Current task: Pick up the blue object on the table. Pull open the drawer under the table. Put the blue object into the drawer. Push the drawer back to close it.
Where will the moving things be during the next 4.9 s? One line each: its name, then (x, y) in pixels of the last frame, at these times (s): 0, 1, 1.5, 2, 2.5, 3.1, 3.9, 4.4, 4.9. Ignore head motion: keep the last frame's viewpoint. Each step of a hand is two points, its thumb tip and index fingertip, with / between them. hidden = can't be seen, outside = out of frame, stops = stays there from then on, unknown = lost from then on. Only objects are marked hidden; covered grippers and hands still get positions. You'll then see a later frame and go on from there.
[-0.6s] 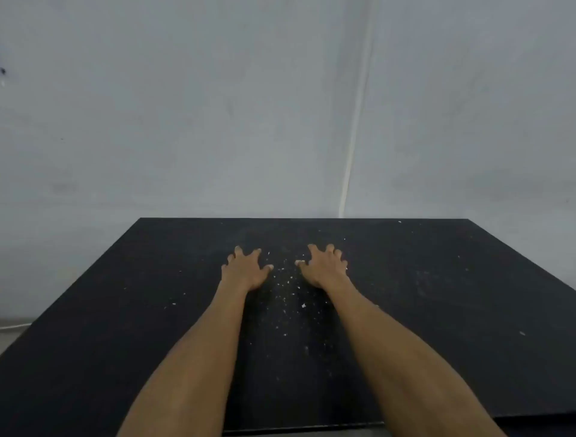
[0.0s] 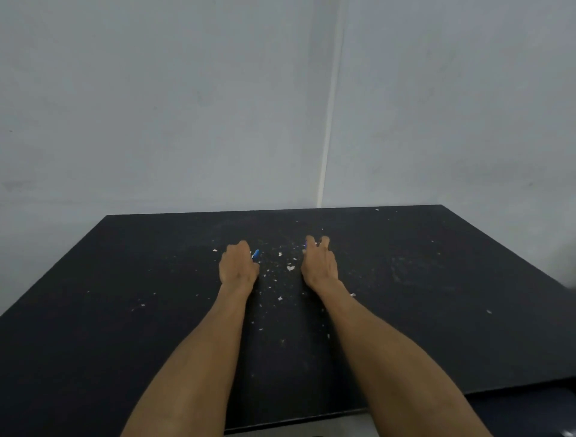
small blue object: (256, 255) (470, 286) (468, 289) (467, 288) outside (558, 412) (558, 412) (558, 412) hidden
black desk drawer: hidden (550, 436) (551, 435) (552, 432) (544, 436) outside (554, 436) outside (525, 400)
left hand: (253, 266)/(245, 255) (482, 300)/(471, 287) (482, 301)/(469, 290) (484, 300)/(470, 290) outside (541, 416)/(524, 408) (541, 412)/(524, 404) (462, 329)/(422, 303) (435, 324)/(399, 293)
right hand: (308, 254)/(310, 241) outside (552, 399)/(557, 390) (539, 403)/(550, 383) outside outside outside outside (546, 391)/(548, 386)

